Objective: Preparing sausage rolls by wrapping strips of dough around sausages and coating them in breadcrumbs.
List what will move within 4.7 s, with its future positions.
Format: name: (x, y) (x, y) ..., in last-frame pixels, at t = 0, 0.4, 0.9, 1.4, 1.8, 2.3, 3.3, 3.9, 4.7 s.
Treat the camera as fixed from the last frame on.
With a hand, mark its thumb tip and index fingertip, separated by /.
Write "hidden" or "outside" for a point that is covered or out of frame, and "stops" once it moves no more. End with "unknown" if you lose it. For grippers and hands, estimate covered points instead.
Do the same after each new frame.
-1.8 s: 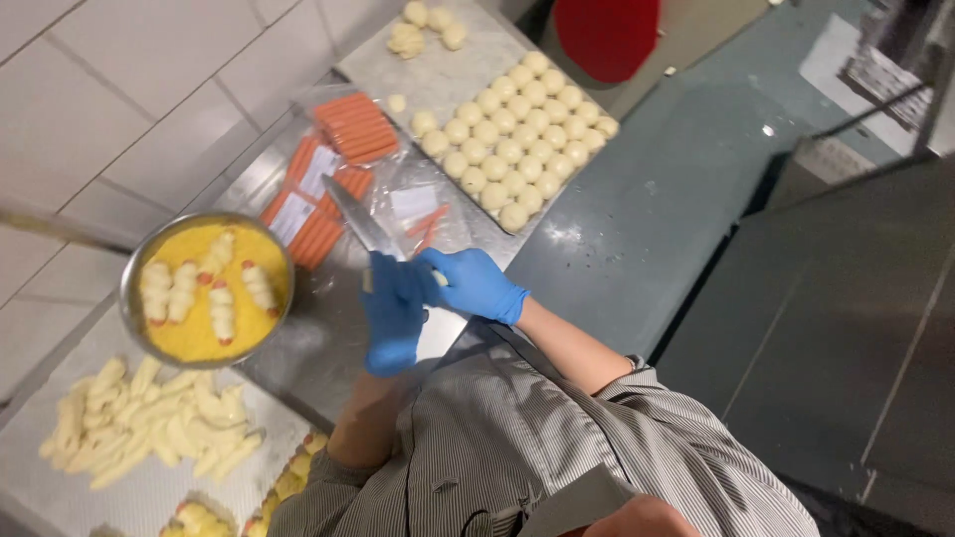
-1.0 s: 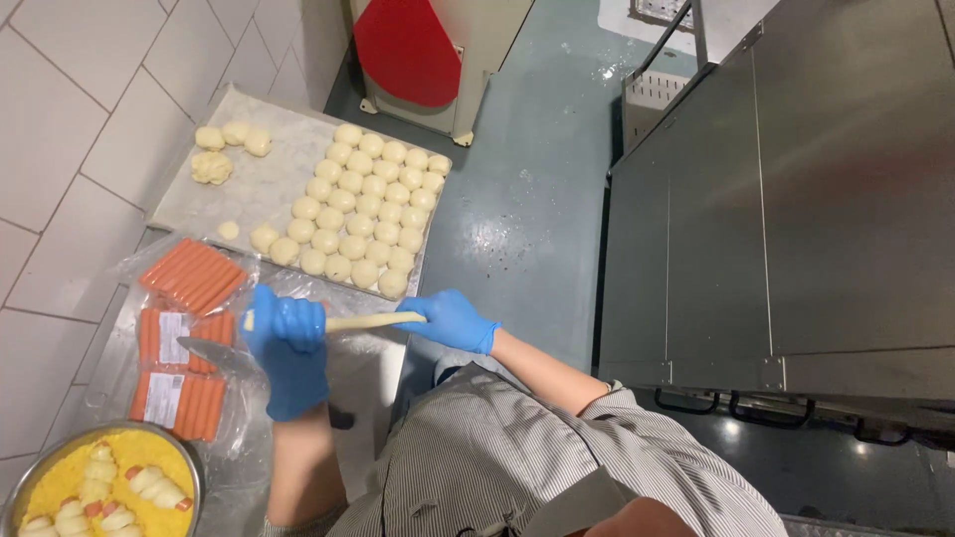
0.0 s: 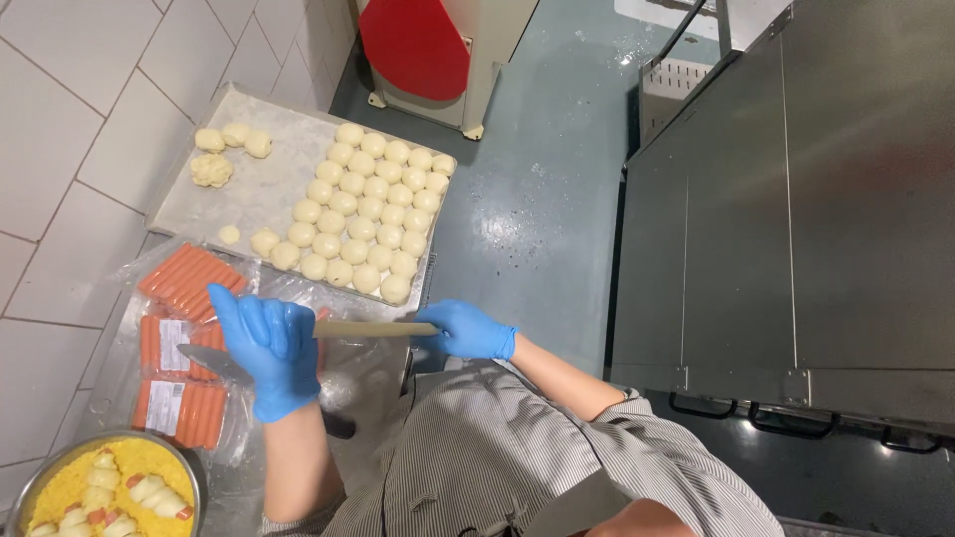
pale dough strip: (355, 328) (364, 325) (314, 344) (351, 308) (369, 293) (374, 295) (349, 283) (362, 282) (336, 282)
pink sausage: (175, 400) (175, 400) (175, 400) (256, 386) (277, 383) (286, 377) (182, 362) (284, 295) (210, 348)
left hand: (212, 299)/(251, 337) (266, 292)/(283, 336) (165, 327)/(208, 374) (297, 305)/(305, 286) (296, 360)/(295, 365) (312, 353)/(302, 353) (285, 314)/(290, 289) (340, 294)/(333, 258) (287, 293)/(315, 291)
right hand: (428, 333)/(400, 315) (416, 325)/(414, 316) (387, 335)/(386, 319) (372, 322)/(367, 326) (377, 294)/(371, 299) (375, 295)/(372, 298) (351, 287)/(341, 275) (361, 252)/(367, 263) (388, 294)/(387, 312)

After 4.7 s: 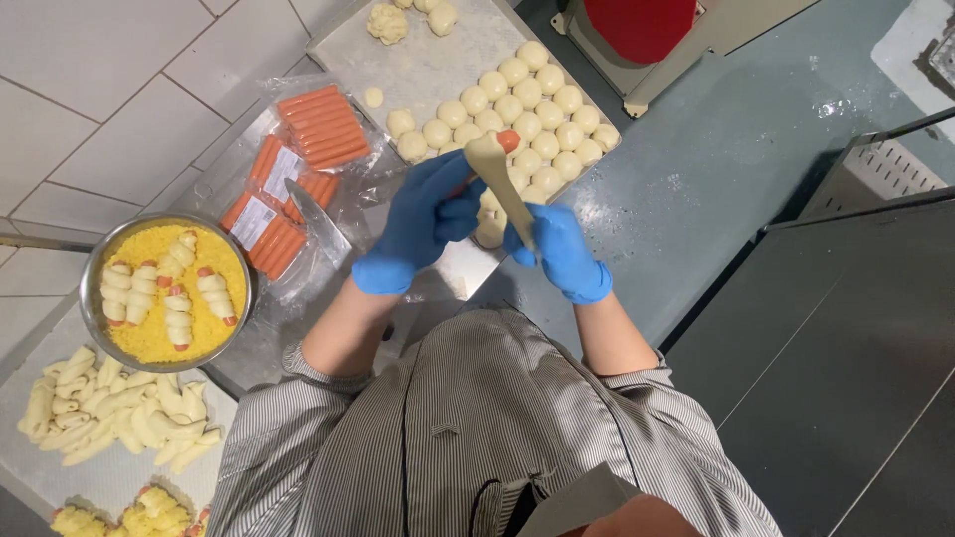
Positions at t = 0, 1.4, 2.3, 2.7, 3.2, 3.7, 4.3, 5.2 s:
pale dough strip: (498, 179) (459, 145) (477, 153) (507, 277) (498, 221) (492, 192) (478, 183) (494, 188)
pink sausage: (486, 155) (442, 120) (489, 135) (512, 280) (514, 236) (501, 183) (487, 177) (500, 179)
left hand: (461, 163)/(484, 175) (441, 154)/(441, 159) (454, 174)/(464, 169) (469, 276)/(463, 280) (479, 176)/(497, 132) (465, 187)/(508, 204) (513, 201)/(515, 129) (513, 187)/(507, 169)
right hand: (532, 217)/(515, 233) (500, 186)/(478, 133) (486, 208)/(478, 219) (489, 249)/(473, 237) (515, 210)/(500, 194) (543, 187)/(543, 174) (512, 210)/(511, 185) (519, 200)/(515, 184)

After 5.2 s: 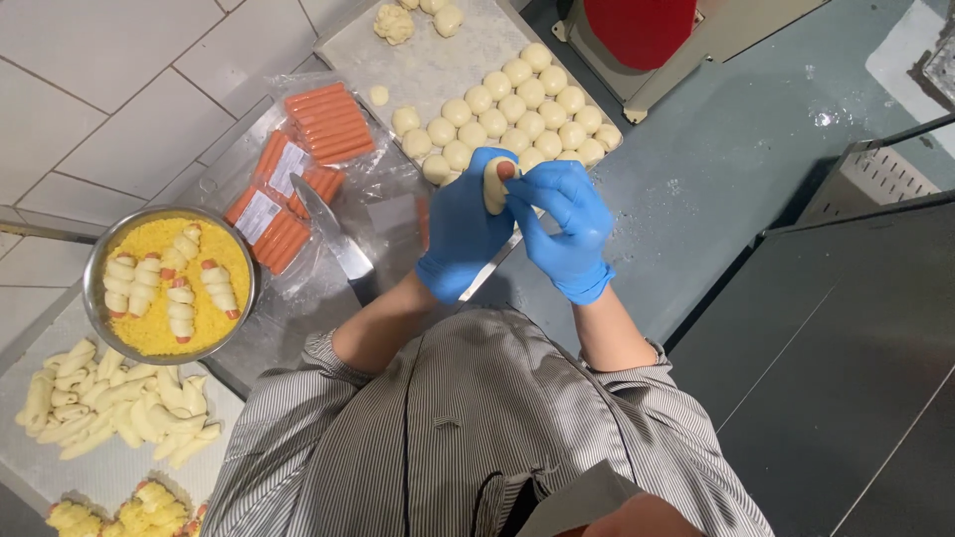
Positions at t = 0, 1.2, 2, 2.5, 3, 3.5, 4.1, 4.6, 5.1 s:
pale dough strip: (495, 188) (497, 210) (181, 288) stops
pink sausage: (501, 179) (508, 202) (181, 288) (183, 296) stops
pale dough strip: hidden hidden hidden hidden hidden hidden hidden (185, 334) (206, 346)
left hand: (513, 187)/(508, 169) (528, 216)/(526, 181) (204, 286)/(172, 287) (175, 335)/(157, 322) (181, 411)/(180, 408) (210, 397)/(193, 397) (119, 358)/(104, 352) (158, 331)/(144, 329) (201, 353)/(196, 341)
right hand: (519, 200)/(516, 184) (503, 207)/(489, 194) (362, 262)/(350, 220) (369, 280)/(342, 233) (373, 281)/(345, 254) (368, 292)/(342, 268) (372, 291)/(346, 269) (368, 291)/(343, 271) (377, 285)/(357, 266)

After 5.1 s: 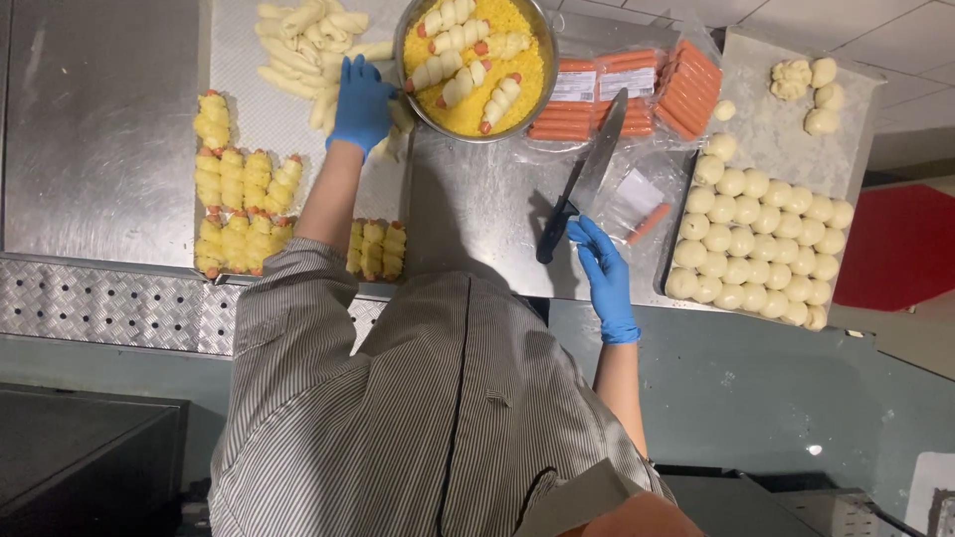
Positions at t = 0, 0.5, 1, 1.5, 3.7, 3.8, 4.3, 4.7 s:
pale dough strip: (397, 110) (559, 171) (722, 279) (688, 352) hidden (729, 491) (704, 419) (736, 404)
left hand: (389, 112)/(396, 98) (549, 176)/(553, 153) (705, 255)/(727, 242) (726, 389)/(738, 381) unknown
right hand: (580, 250)/(584, 218) (587, 239)/(615, 192) (765, 348)/(780, 331) (673, 354)/(682, 336) (685, 449)/(695, 451) (699, 489)/(733, 484) (700, 438)/(699, 412) (746, 414)/(728, 399)

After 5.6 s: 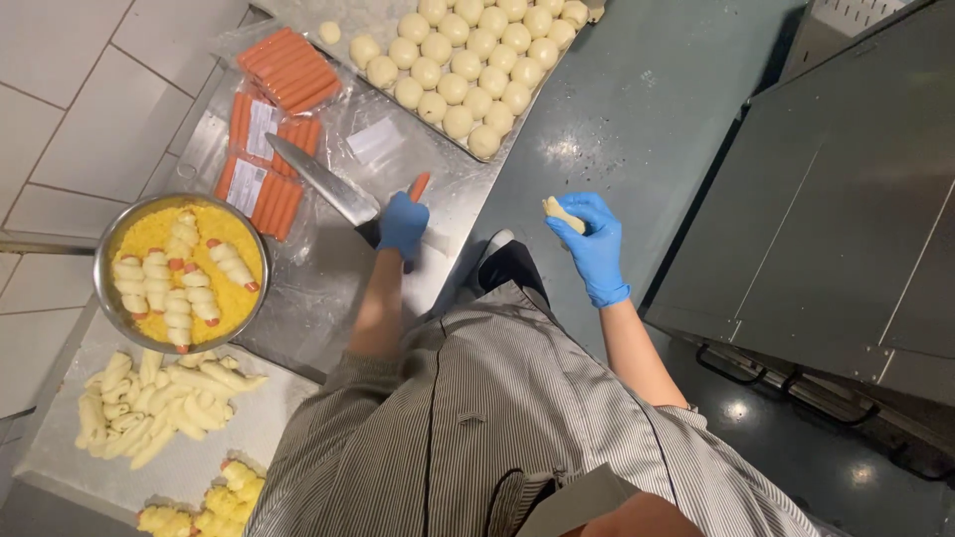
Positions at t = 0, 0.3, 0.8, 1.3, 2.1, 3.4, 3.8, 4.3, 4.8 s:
pale dough strip: (566, 216) (547, 196) (567, 183) (571, 208) (545, 218) (546, 273) (492, 143) (514, 175) (521, 181)
pink sausage: (416, 191) (466, 166) (544, 178) (547, 206) (545, 214) (549, 276) (495, 127) (524, 155) (523, 177)
left hand: (419, 199)/(412, 199) (468, 180)/(467, 161) (538, 192)/(563, 168) (556, 213)/(564, 195) (535, 237)/(560, 231) (508, 261)/(522, 262) (488, 178)/(479, 166) (497, 210)/(501, 212) (509, 214)/(499, 215)
right hand: (551, 217)/(556, 203) (538, 204)/(548, 188) (568, 181)/(570, 189) (571, 228)/(576, 177) (562, 231)/(562, 259) (533, 257)/(517, 259) (509, 207)/(514, 176) (530, 228)/(553, 265) (517, 213)/(515, 180)

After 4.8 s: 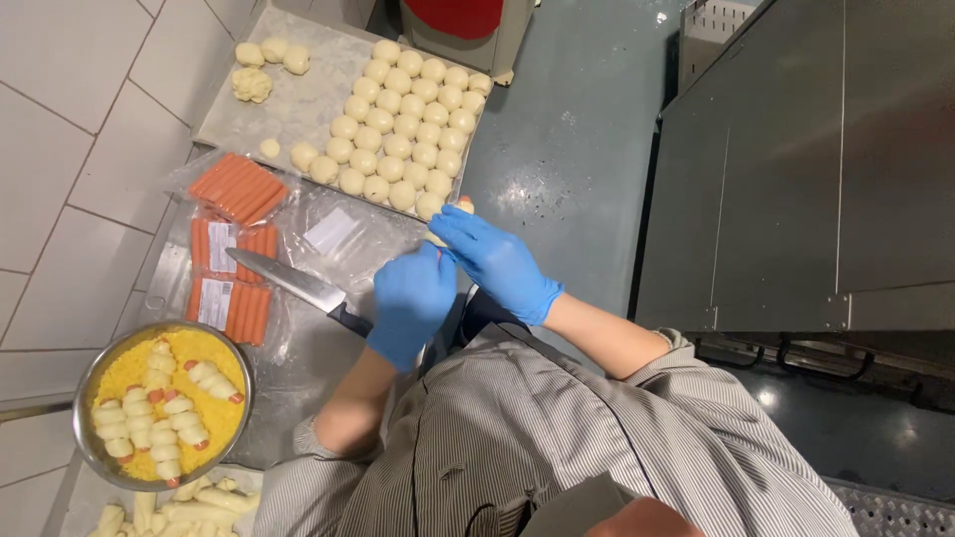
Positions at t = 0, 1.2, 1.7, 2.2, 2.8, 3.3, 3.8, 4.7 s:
pale dough strip: (446, 227) (433, 247) (450, 232) (525, 241) (710, 340) (713, 342) (602, 309) (521, 290)
pink sausage: (452, 224) (438, 240) (456, 226) (532, 234) (719, 338) (720, 338) (607, 299) (526, 281)
left hand: (446, 258)/(438, 261) (455, 259)/(455, 265) (468, 237)/(448, 165) (542, 257)/(562, 213) (690, 357)/(703, 353) (691, 357)/(712, 351) (619, 310)/(615, 292) (542, 295)/(523, 278)
right hand: (447, 255)/(437, 227) (468, 236)/(462, 220) (478, 235)/(476, 213) (558, 258)/(558, 235) (734, 380)/(764, 372) (737, 391)/(777, 372) (623, 337)/(637, 326) (519, 315)/(543, 292)

